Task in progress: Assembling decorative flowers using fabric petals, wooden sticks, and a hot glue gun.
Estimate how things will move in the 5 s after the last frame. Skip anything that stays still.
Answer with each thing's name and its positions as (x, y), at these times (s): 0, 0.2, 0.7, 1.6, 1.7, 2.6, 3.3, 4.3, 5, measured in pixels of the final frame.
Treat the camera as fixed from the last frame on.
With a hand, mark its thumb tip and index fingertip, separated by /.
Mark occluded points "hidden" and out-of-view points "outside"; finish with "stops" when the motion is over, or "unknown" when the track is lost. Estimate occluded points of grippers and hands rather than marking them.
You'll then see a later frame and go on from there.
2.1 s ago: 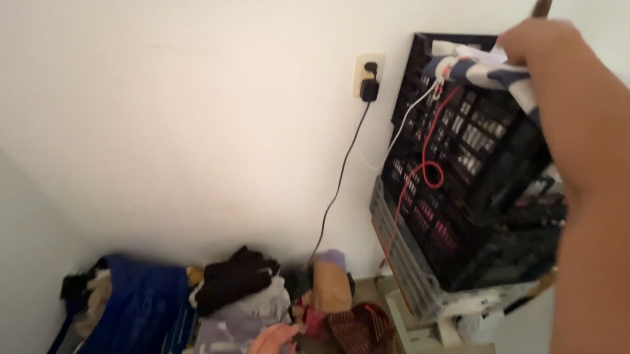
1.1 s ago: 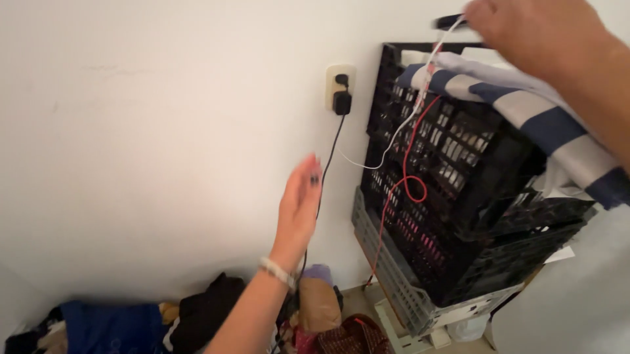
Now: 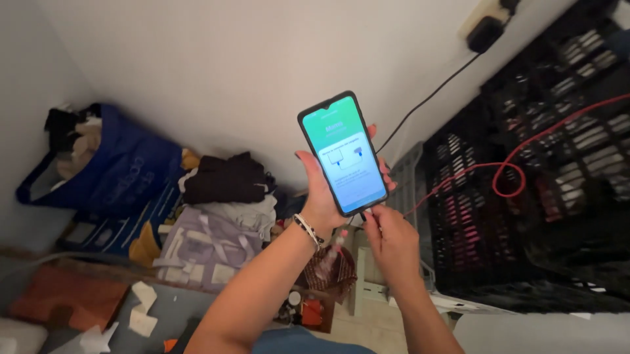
black smartphone: (343, 153) (315, 144) (216, 216) outside outside outside outside outside outside
white charging cable: (366, 216) (396, 178) hidden hidden hidden hidden hidden hidden hidden
left hand: (293, 157)/(376, 131) (267, 147)/(346, 119) (159, 223)/(245, 190) outside outside outside outside outside outside
right hand: (367, 218)/(370, 216) (368, 224)/(369, 220) (338, 208)/(340, 197) outside outside outside outside outside outside

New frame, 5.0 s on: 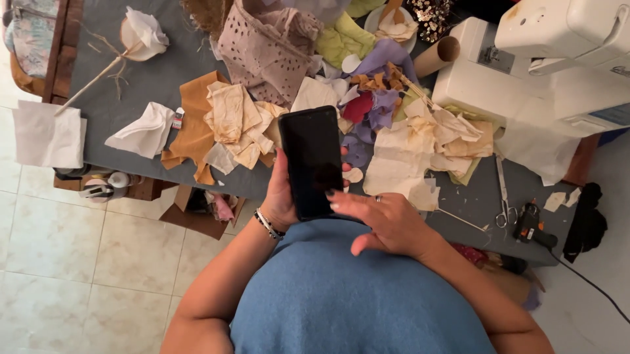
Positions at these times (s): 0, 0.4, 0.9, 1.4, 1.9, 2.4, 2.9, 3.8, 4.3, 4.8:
black smartphone: (312, 163) (326, 160) (330, 154) (336, 158) (344, 161) (350, 163) (345, 163) (341, 162) (228, 199) (262, 160)
left hand: (280, 148)/(340, 147) (295, 143)/(353, 145) (290, 126)/(354, 143) (298, 133)/(363, 144) (309, 138)/(365, 145) (318, 136)/(372, 147) (312, 137)/(374, 147) (310, 133)/(375, 149) (197, 183)/(222, 180) (238, 142)/(247, 138)
right hand: (351, 256)/(332, 203) (361, 251)/(342, 194) (358, 210)/(353, 202) (365, 252)/(346, 198) (367, 231)/(371, 172) (355, 243)/(350, 187) (371, 257)/(360, 204) (355, 220)/(372, 211) (373, 211)/(379, 205) (355, 213)/(359, 206)

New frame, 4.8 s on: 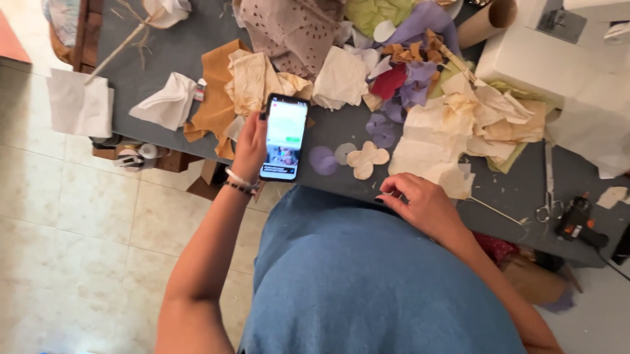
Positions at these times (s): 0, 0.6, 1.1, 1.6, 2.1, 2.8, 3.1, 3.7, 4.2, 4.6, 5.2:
black smartphone: (285, 138) (276, 127) stops
left hand: (260, 118)/(270, 113) (266, 160)/(243, 133) (272, 178)/(246, 149) (271, 175)/(251, 150) (278, 181)/(274, 161) (278, 183)/(266, 166) (276, 183)/(265, 169) (347, 168)/(344, 159) (354, 170)/(353, 151) (297, 177)/(285, 152) (286, 172)/(265, 141)
right hand: (379, 199)/(383, 192) (358, 183)/(354, 167) (295, 132)/(289, 97) (317, 152)/(314, 136) (376, 178)/(373, 168) (379, 178)/(376, 168) (384, 176)/(382, 170) (407, 181)/(410, 171) (375, 167)/(377, 152) (385, 167)/(386, 155) (385, 166)/(386, 154)

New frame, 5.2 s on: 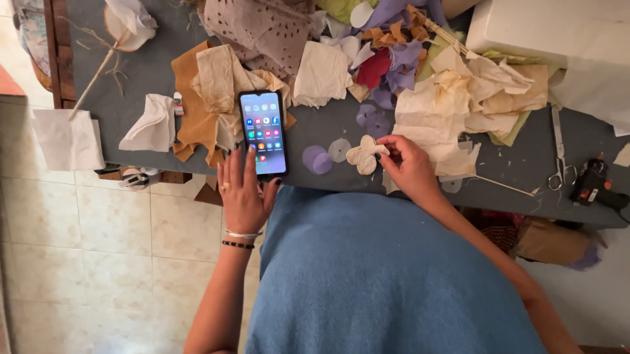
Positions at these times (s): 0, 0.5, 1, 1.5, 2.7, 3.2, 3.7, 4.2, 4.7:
beige fabric flower cutout: (366, 154) (367, 155) (373, 157) (417, 166) (371, 123) (356, 121) stops
tan-stained fabric flower cutout: hidden hidden hidden hidden (342, 148) (341, 150) (330, 157) (355, 150) (355, 150)
left hand: (279, 176)/(253, 148) (278, 162)/(253, 135) (369, 178)/(357, 129) (417, 168)/(420, 152) (330, 156)/(333, 141) (333, 158)/(336, 143) (331, 169)/(327, 157) (282, 163)/(258, 139) (284, 159)/(262, 131)
right hand: (380, 154)/(379, 142) (379, 155)/(380, 142) (391, 161)/(391, 151) (442, 166)/(450, 151) (387, 127)/(391, 108) (360, 175)/(361, 171) (351, 179)/(352, 170) (362, 166)/(365, 157) (365, 169)/(368, 161)

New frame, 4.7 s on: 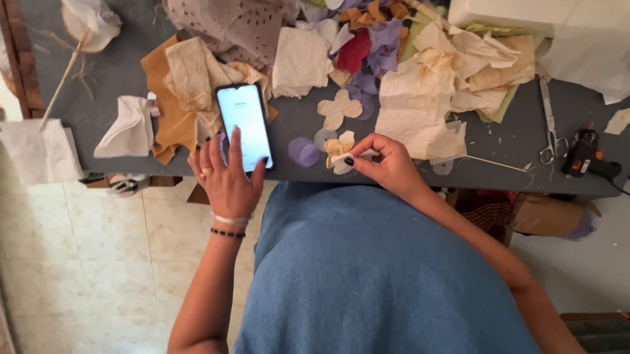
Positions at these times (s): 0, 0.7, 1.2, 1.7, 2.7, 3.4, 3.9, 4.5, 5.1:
tan-stained fabric flower cutout: (339, 146) (431, 162) (527, 148) (499, 148) (565, 175) (590, 163) (580, 165) (561, 166) hidden
white fabric flower cutout: (343, 162) (454, 180) (536, 180) (541, 176) (568, 189) (568, 165) (557, 166) (548, 173) (555, 170)
left hand: (266, 159)/(240, 132) (433, 155)/(440, 148) (518, 161)/(528, 145) (501, 158)/(508, 133) (586, 181)/(584, 164) (582, 165)/(575, 150) (577, 172)/(569, 151) (573, 176)/(563, 160) (578, 172)/(578, 161)
right hand: (349, 163)/(352, 154) (478, 181)/(480, 175) (561, 186)/(568, 175) (568, 180)/(573, 168) (599, 189)/(616, 168) (606, 168)/(601, 168) (594, 167)/(592, 170) (590, 170)/(595, 156) (583, 183)/(589, 180)

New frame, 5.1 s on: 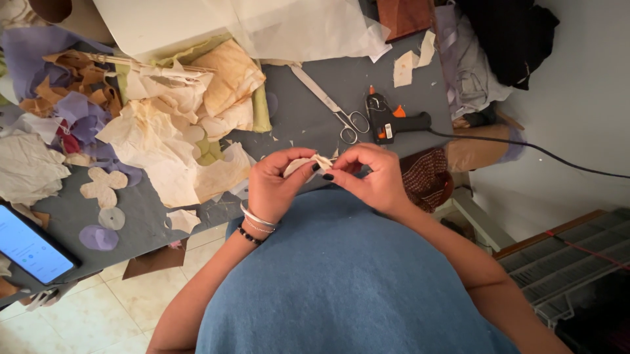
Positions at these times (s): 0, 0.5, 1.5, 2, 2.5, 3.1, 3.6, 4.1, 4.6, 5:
white fabric flower cutout: (312, 163) (314, 167) (273, 180) (217, 196) (190, 215) (200, 239) (223, 226) (227, 224) (232, 224) (232, 225)
left hand: (319, 164)/(314, 151) (318, 167)/(316, 158) (270, 178)/(272, 170) (122, 243)/(77, 236) (49, 271)/(2, 266) (197, 246)/(192, 209) (227, 232)/(223, 207) (228, 225)/(224, 211) (233, 223)/(230, 211) (232, 223)/(228, 208)
right hand: (326, 174)/(333, 167) (320, 175)/(328, 160) (280, 182)/(275, 145) (230, 188)/(231, 180) (201, 210)/(205, 201) (211, 234)/(212, 224) (237, 223)/(241, 210) (248, 217)/(254, 205) (253, 205)/(255, 200) (252, 201)/(254, 186)

